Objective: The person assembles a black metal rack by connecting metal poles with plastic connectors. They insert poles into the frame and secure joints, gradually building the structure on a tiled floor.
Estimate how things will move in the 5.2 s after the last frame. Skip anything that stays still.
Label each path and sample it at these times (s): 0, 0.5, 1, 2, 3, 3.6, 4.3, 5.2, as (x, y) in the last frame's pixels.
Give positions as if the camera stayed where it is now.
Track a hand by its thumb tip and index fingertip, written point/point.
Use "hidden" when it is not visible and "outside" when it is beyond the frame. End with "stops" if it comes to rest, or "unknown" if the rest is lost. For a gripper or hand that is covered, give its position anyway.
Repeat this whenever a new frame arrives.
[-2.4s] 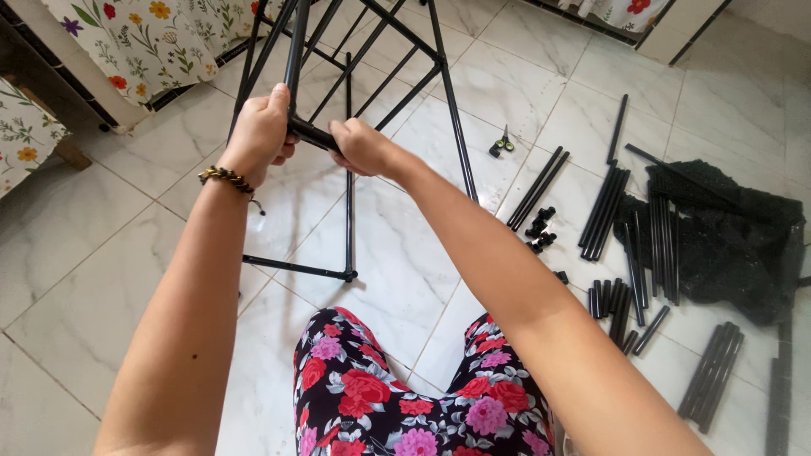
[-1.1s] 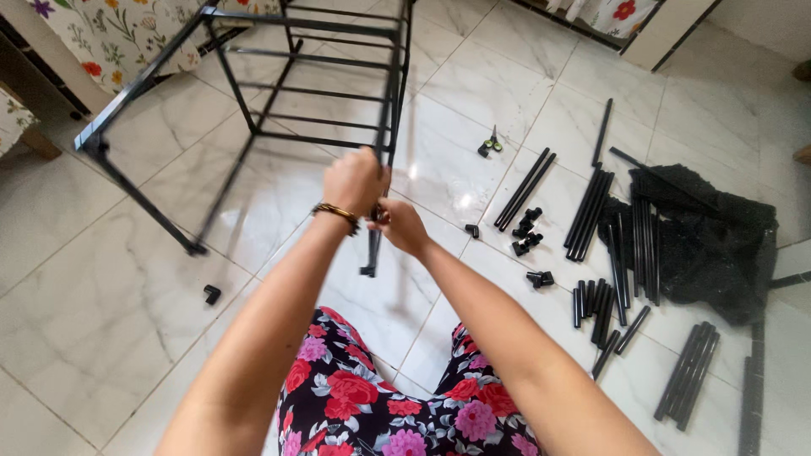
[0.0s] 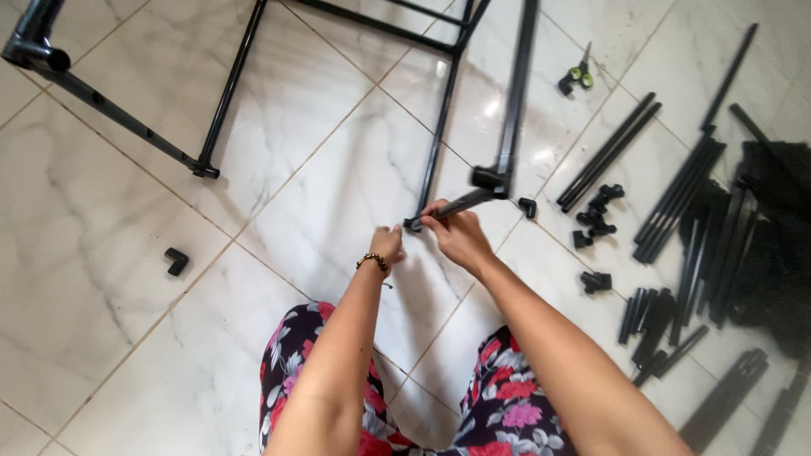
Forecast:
black metal rack frame: (355, 38) (466, 47) outside outside (404, 10) (397, 1) (470, 97) (413, 40)
left hand: (399, 227)/(391, 231) (422, 175)/(460, 190) (487, 187)/(493, 190) (458, 187)/(465, 192) (455, 160)/(455, 169) (461, 165)/(477, 156) (440, 194)/(461, 185) (493, 126)/(477, 108)
right hand: (424, 218)/(425, 215) (468, 164)/(467, 164) (513, 153)/(512, 154) (503, 161)/(506, 163) (474, 210)/(478, 205) (450, 209)/(446, 191) (439, 213)/(440, 204) (449, 170)/(447, 174)

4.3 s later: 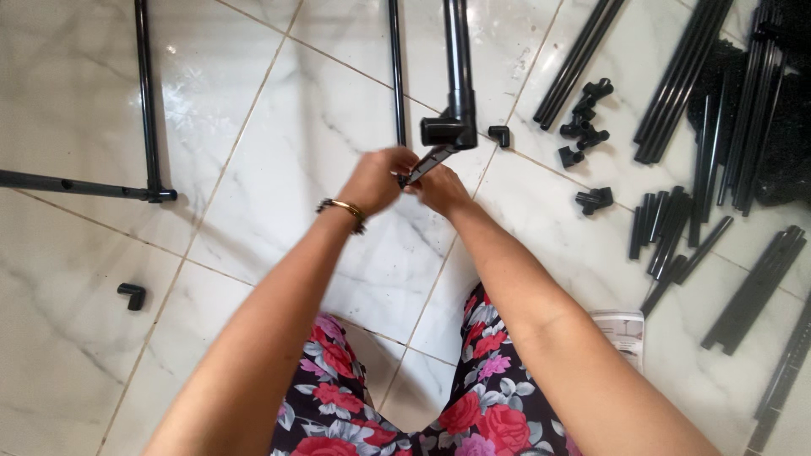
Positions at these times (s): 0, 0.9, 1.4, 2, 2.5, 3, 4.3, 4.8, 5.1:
black metal rack frame: (395, 51) (278, 4) outside outside (287, 6) outside outside (558, 104) (558, 104)
left hand: (395, 174)/(416, 157) (425, 83)/(401, 65) (449, 82)/(418, 69) (393, 118)/(401, 109) (459, 132)/(464, 143) (171, 158)/(99, 129) (462, 191)/(460, 179) (594, 201)/(587, 195) (642, 193)/(637, 191)
right hand: (410, 189)/(409, 178) (392, 147)/(391, 152) (396, 145)/(396, 130) (530, 87)/(511, 86) (478, 71)/(486, 70) (510, 29)/(482, 57) (466, 145)/(479, 121) (692, 228)/(692, 225) (746, 239)/(743, 236)

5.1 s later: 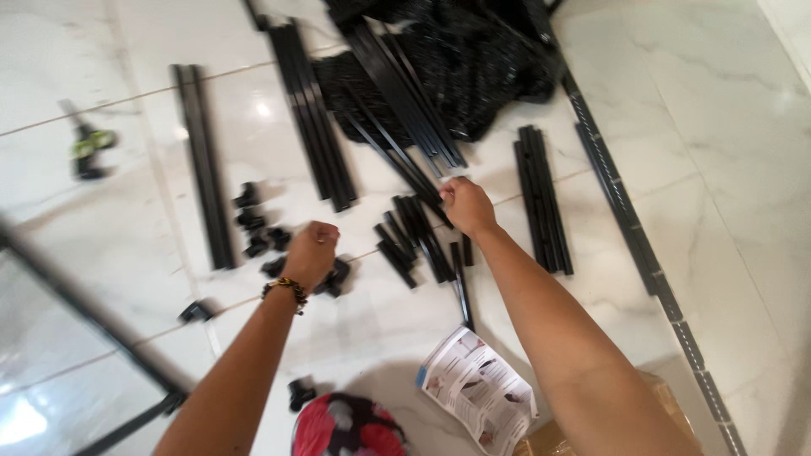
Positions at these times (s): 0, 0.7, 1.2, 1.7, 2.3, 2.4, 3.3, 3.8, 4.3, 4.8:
black metal rack frame: (70, 298) (70, 298) (70, 298) (70, 298) outside outside outside outside outside outside
thin black metal rod: hidden (410, 95) (399, 98) (288, 83) outside outside outside outside outside outside
left hand: (334, 236)/(336, 234) (353, 198)/(358, 194) (328, 210)/(332, 208) (272, 260)/(275, 255) outside outside unknown
right hand: (445, 193)/(443, 191) (433, 157)/(435, 141) (427, 162)/(432, 162) (331, 205)/(330, 204) outside outside (4, 398)/(61, 384) outside outside outside

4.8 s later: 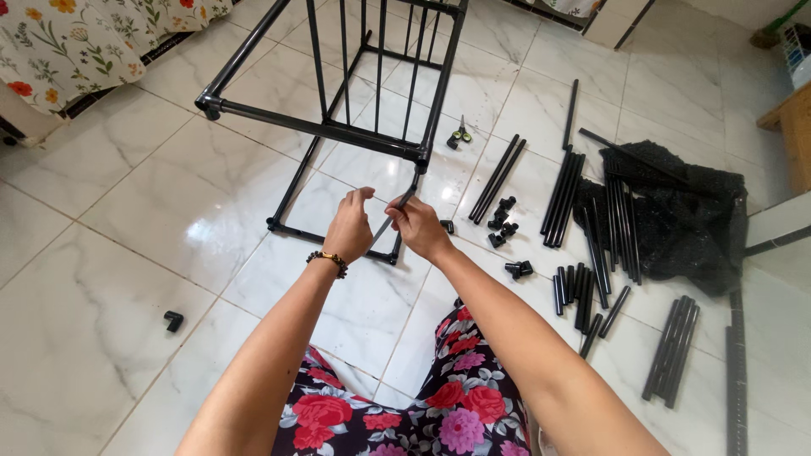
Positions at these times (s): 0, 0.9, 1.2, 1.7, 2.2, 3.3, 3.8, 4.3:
thin black metal rod: (393, 215) (383, 213) (373, 193) (409, 191) (420, 186) (424, 173) hidden hidden
left hand: (360, 220)/(370, 192) (391, 174)/(383, 210) (373, 156)/(370, 195) (415, 165)/(411, 198) (430, 155)/(422, 179) (418, 184)/(405, 172) (506, 245)/(501, 243) (552, 251)/(550, 254)
right hand: (388, 210)/(390, 213) (354, 223)/(356, 214) (357, 216)/(361, 213) (391, 212)/(391, 213) (396, 194)/(402, 196) (401, 194)/(402, 189) (550, 270)/(551, 268) (617, 294)/(627, 288)

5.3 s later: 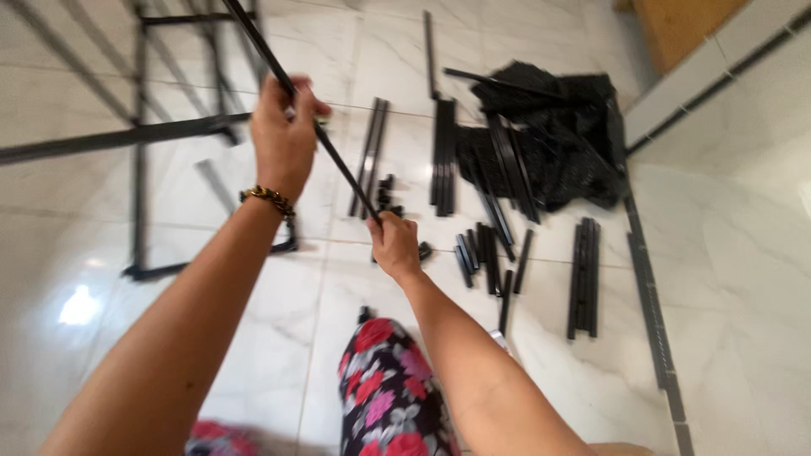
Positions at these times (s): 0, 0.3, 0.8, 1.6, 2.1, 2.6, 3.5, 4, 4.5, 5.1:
thin black metal rod: (310, 120) (128, 160) (140, 203) (120, 205) (147, 198) (166, 196) stops
thin black metal rod: hidden hidden hidden hidden hidden hidden hidden (521, 169) (478, 187) (318, 105)
left hand: (303, 84)/(304, 79) (123, 103)/(132, 121) (134, 209)/(136, 208) (118, 210)/(123, 202) (141, 198)/(144, 194) (185, 232)/(168, 222) (459, 207)/(456, 208) (477, 202)/(478, 204) (463, 181)/(457, 183) (310, 97)/(325, 111)
right hand: (368, 222)/(376, 230) (236, 252)/(244, 238) (181, 224)/(175, 223) (155, 225)/(159, 235) (175, 231)/(180, 227) (192, 231)/(188, 219) (535, 223)/(534, 223) (517, 217)/(525, 199) (470, 199)/(468, 202) (306, 243)/(307, 236)

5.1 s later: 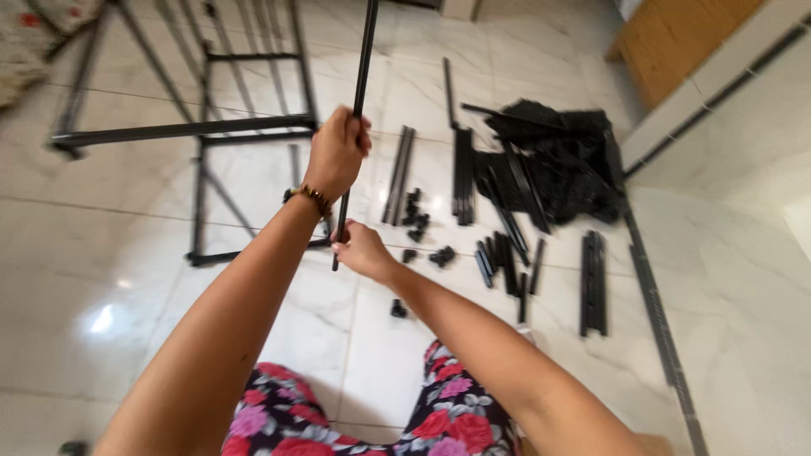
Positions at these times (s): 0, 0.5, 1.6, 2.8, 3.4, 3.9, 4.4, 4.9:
thin black metal rod: (356, 127) (179, 202) (191, 240) (170, 208) (215, 203) (208, 208) (235, 236) (201, 223)
left hand: (355, 119)/(364, 130) (190, 210)/(195, 204) (182, 245)/(187, 234) (208, 226)/(200, 215) (222, 231)/(224, 220) (225, 232)/(220, 222) (231, 242)/(235, 236) (206, 238)/(207, 239)
right hand: (336, 246)/(337, 240) (166, 207)/(158, 179) (167, 236)/(168, 236) (147, 212)/(159, 206) (182, 205)/(203, 209) (181, 210)/(201, 211) (221, 232)/(228, 231) (181, 218)/(190, 216)

